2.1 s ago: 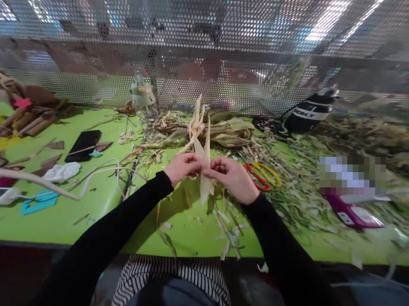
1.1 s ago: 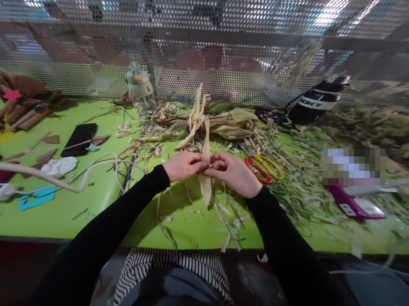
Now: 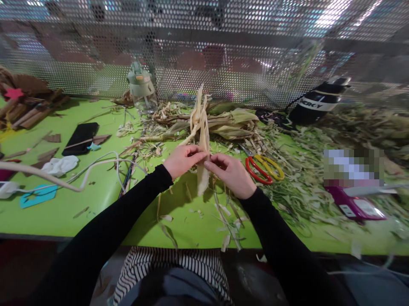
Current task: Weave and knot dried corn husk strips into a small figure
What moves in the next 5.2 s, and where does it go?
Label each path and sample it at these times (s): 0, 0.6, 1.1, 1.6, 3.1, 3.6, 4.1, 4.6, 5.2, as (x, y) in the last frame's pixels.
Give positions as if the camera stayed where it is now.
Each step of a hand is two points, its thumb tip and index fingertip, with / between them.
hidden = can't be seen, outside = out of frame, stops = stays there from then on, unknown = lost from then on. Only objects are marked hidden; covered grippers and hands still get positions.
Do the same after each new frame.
pale dried corn husk strips: (204, 151) (210, 151) (211, 151) (211, 150) (214, 148) (214, 149) (215, 150) (215, 150) (235, 139)
left hand: (208, 155)/(207, 156) (205, 158)/(205, 160) (204, 161)/(202, 162) (201, 155)/(199, 156) (211, 158)/(206, 157) (208, 158)/(206, 159) (207, 164)/(205, 166) (207, 165)/(204, 166) (167, 139)/(166, 141)
right hand: (204, 163)/(208, 167) (208, 158)/(211, 161) (206, 159)/(209, 164) (207, 159)/(207, 161) (212, 155)/(214, 162) (212, 156)/(213, 161) (212, 156)/(215, 161) (211, 157)/(215, 162) (224, 151)/(224, 151)

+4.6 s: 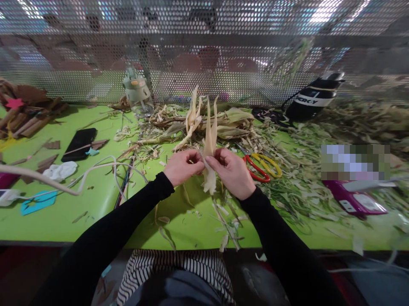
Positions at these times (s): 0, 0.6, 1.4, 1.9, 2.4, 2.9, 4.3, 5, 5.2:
pale dried corn husk strips: (210, 150) (228, 139) (206, 146) (204, 149) (204, 149) (202, 146) (198, 144) (204, 149) (202, 144)
left hand: (203, 165)/(200, 166) (164, 141)/(162, 143) (203, 153)/(200, 155) (204, 161)/(202, 160) (203, 162)/(199, 161) (202, 161)/(195, 159) (204, 161)/(200, 159) (206, 160)/(204, 162) (204, 154)/(203, 158)
right hand: (206, 158)/(211, 162) (218, 151)/(218, 151) (205, 160)/(207, 165) (207, 162)/(208, 163) (206, 162)/(208, 165) (206, 163)/(205, 166) (214, 160)/(210, 159) (202, 161)/(207, 162) (203, 158)/(207, 156)

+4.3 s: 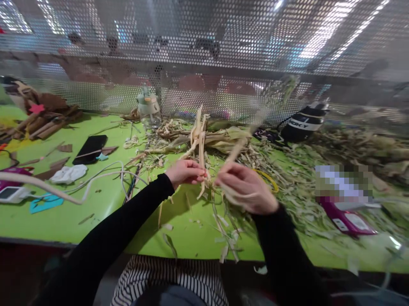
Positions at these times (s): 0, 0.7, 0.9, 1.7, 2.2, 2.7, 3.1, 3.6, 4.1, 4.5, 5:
pale dried corn husk strips: (202, 157) (207, 162) (206, 157) (196, 149) (203, 150) (212, 159) (213, 167) (204, 156) (203, 155) (200, 146) (205, 137)
scissors with red and yellow handles: (268, 179) (268, 179) (268, 179) (268, 179) (268, 179) (268, 179) (268, 179) (268, 179) (256, 181) (270, 177) (261, 181)
left hand: (207, 172)/(204, 171) (208, 172)/(207, 174) (207, 166)/(206, 170) (200, 153)/(203, 156) (211, 166)/(215, 168) (214, 173)/(219, 176) (215, 170)/(212, 175) (212, 170)/(212, 173) (211, 169)/(212, 173) (207, 157)/(210, 161) (208, 155)/(213, 159)
right hand: (217, 172)/(213, 171) (205, 173)/(210, 174) (206, 170)/(210, 168) (203, 172)/(204, 176) (206, 172)/(203, 168) (209, 175)/(207, 176) (216, 174)/(214, 163) (232, 164)/(228, 163) (251, 185)/(259, 181) (270, 183)/(276, 180) (250, 193)/(262, 181)

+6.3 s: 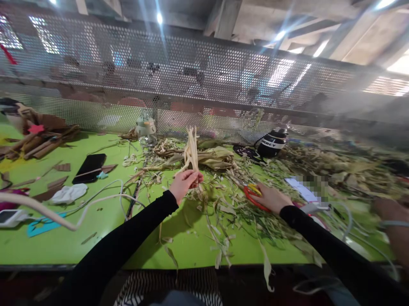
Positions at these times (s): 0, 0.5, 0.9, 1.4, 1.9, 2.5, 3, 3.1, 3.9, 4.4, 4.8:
pale dried corn husk strips: (194, 157) (207, 169) (208, 168) (212, 172) (213, 178) (208, 176) (206, 172) (207, 173) (211, 172) (214, 174) (212, 184)
scissors with red and yellow handles: (252, 192) (260, 196) stops
left hand: (199, 172)/(201, 176) (209, 188)/(208, 192) (206, 189)/(205, 195) (204, 192)/(203, 198) (200, 193)/(199, 198) (208, 193)/(206, 199) (207, 190)/(206, 196) (207, 191)/(206, 197) (206, 193)/(205, 198) (207, 197)/(206, 204) (198, 194)/(196, 201)
right hand: (249, 192)/(256, 193) (203, 184)/(202, 195) (203, 181)/(198, 183) (208, 177)/(203, 180) (212, 176)/(209, 178) (212, 177)/(220, 166) (204, 186)/(207, 184) (204, 185)/(210, 181) (208, 181)/(209, 182) (212, 177)/(209, 177) (221, 176)/(220, 178)

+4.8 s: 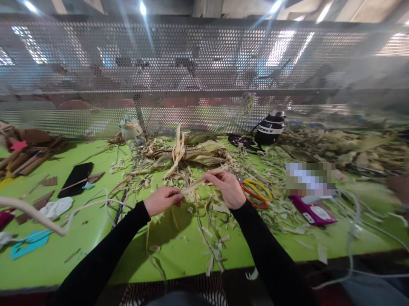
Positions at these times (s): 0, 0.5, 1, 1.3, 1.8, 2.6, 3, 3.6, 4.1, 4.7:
pale dried corn husk strips: (198, 183) (184, 180) (180, 166) (182, 173) (187, 173) (170, 166) (172, 165) (171, 166) (173, 167) (178, 174)
left hand: (184, 195)/(184, 202) (170, 179)/(171, 184) (197, 176)/(199, 173) (193, 177)/(195, 174) (192, 177)/(194, 176) (167, 166)/(169, 165) (173, 171)/(174, 172) (172, 171)/(173, 172) (171, 173)/(172, 172) (179, 175)/(180, 177)
right hand: (206, 174)/(206, 176) (203, 182)/(205, 181) (197, 177)/(200, 178) (194, 179)/(195, 179) (193, 180)/(194, 183) (205, 197)/(203, 195) (190, 179)/(191, 180) (204, 155)/(208, 157) (210, 168)/(213, 168) (186, 180)/(185, 181)

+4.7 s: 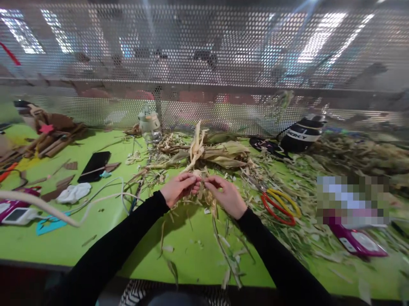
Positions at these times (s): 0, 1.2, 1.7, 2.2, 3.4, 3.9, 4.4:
pale dried corn husk strips: (197, 176) (206, 191) (220, 226) (204, 187) (214, 208) (217, 215) (216, 199)
left hand: (199, 178)/(200, 179) (209, 196)/(207, 200) (218, 228)/(216, 235) (200, 187)/(200, 185) (209, 207)/(207, 200) (208, 205)/(206, 203) (207, 198)/(204, 196)
right hand: (205, 183)/(204, 184) (212, 187)/(211, 188) (212, 213)/(212, 212) (206, 189)/(208, 193) (208, 193)/(210, 197) (206, 211)/(208, 212) (204, 196)/(207, 202)

